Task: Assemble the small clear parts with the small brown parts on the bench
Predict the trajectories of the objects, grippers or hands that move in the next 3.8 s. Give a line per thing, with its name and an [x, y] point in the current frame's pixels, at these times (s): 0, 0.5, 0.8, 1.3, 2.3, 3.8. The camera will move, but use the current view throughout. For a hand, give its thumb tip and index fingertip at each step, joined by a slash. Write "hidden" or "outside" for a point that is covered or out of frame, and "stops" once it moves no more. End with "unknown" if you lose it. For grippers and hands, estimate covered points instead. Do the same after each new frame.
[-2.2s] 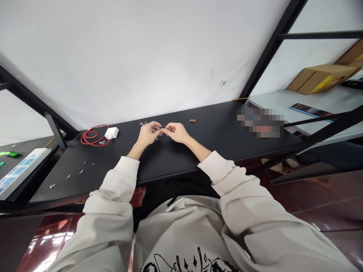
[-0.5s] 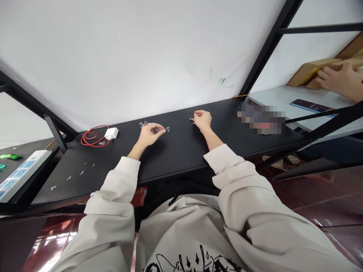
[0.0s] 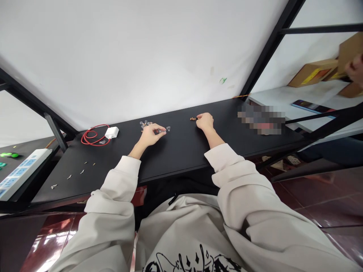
right hand: [198, 121]/[196, 118] [198, 121]/[195, 115] [197, 120]/[195, 115] [197, 120]/[195, 115] [197, 119]/[196, 114] [165, 137]/[165, 125]

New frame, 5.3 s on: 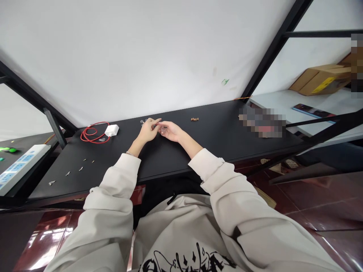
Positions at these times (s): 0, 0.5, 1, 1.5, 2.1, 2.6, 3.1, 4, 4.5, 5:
handful of small clear parts: [163, 131] [173, 124] [176, 124] hidden hidden [177, 125] [181, 122] [180, 121] [175, 126] hidden
small clear part with brown insert: hidden hidden hidden hidden hidden hidden hidden [152, 126] [156, 124] [162, 126]
left hand: [159, 126]/[161, 120] [150, 128]/[149, 123] [152, 129]/[151, 127] [157, 130]/[156, 126] [168, 128]/[168, 127] [159, 121]/[157, 123] [156, 120]/[155, 123] [154, 129]/[153, 127] [157, 126]/[158, 124] [163, 128]/[161, 127]
right hand: [159, 123]/[159, 124] [174, 114]/[173, 120] [175, 117]/[176, 117] [171, 115]/[172, 121] [167, 116]/[168, 123] [178, 115]/[175, 117] [186, 116]/[182, 117] [182, 114]/[182, 116] [171, 115]/[171, 120] [161, 124]/[163, 130]

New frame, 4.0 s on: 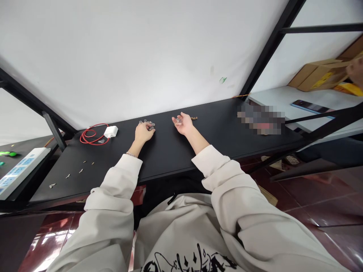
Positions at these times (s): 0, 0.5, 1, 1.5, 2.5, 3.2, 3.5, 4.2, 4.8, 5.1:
bunch of small brown parts: [195, 118] [195, 118] [195, 118] [195, 118] [195, 118] [193, 119] [184, 122] [159, 130] stops
small clear part with brown insert: [151, 126] [155, 124] [161, 126] [161, 126] [161, 127] hidden hidden hidden hidden hidden
left hand: [153, 129]/[152, 127] [156, 126]/[157, 124] [162, 128]/[160, 127] [161, 126]/[159, 127] [161, 128]/[160, 127] [161, 130]/[160, 130] [161, 131]/[160, 130] [158, 133]/[159, 132] [148, 131]/[149, 129] [150, 127]/[151, 126]
right hand: [181, 113]/[180, 115] [170, 115]/[170, 119] [160, 124]/[162, 130] [161, 125]/[163, 128] [159, 128]/[161, 128] [197, 121]/[196, 118] [189, 122]/[186, 120] [162, 130]/[159, 130] [178, 114]/[177, 116] [168, 115]/[171, 120]

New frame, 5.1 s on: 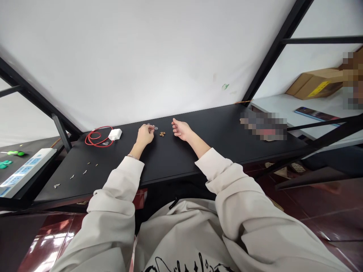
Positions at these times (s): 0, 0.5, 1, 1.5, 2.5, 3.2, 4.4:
small clear part with brown insert: [151, 129] [161, 129] [164, 128] [162, 129] stops
left hand: [153, 130]/[155, 130] [163, 130]/[162, 128] [164, 130]/[163, 129] [162, 127]/[163, 130] [161, 123]/[162, 130] stops
right hand: [172, 119]/[174, 124] [162, 128]/[165, 131] [164, 126]/[167, 132] [163, 128]/[165, 131] [164, 127]/[164, 128] [163, 131]/[164, 132] [163, 133]/[163, 135]

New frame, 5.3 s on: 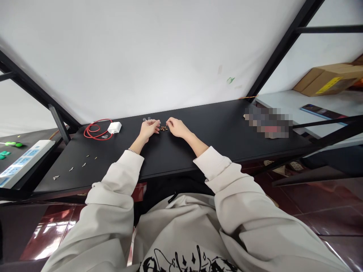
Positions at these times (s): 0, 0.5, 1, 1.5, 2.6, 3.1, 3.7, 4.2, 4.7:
handful of small clear parts: hidden hidden [169, 129] [173, 122] hidden hidden hidden hidden hidden
small clear part with brown insert: hidden hidden hidden [155, 128] [160, 124] [162, 123] [161, 123] [161, 124] hidden
left hand: [161, 120]/[159, 124] [167, 128]/[163, 124] [162, 121]/[162, 118] [154, 127]/[153, 127] [159, 127]/[158, 126] [163, 126]/[160, 124] stops
right hand: [168, 122]/[167, 126] [163, 124]/[164, 127] [167, 118]/[166, 123] [172, 116]/[171, 117] [160, 127]/[162, 129] [161, 124]/[161, 125] stops

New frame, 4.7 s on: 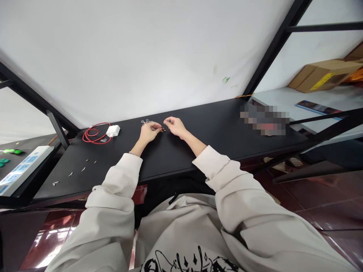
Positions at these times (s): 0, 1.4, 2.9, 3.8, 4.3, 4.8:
small clear part with brown insert: hidden [145, 125] [162, 125] [165, 123] [165, 123] hidden
left hand: [161, 129]/[161, 128] [149, 128]/[146, 125] [161, 126]/[161, 126] [160, 130]/[160, 129] [153, 128]/[155, 126] [148, 131]/[145, 124]

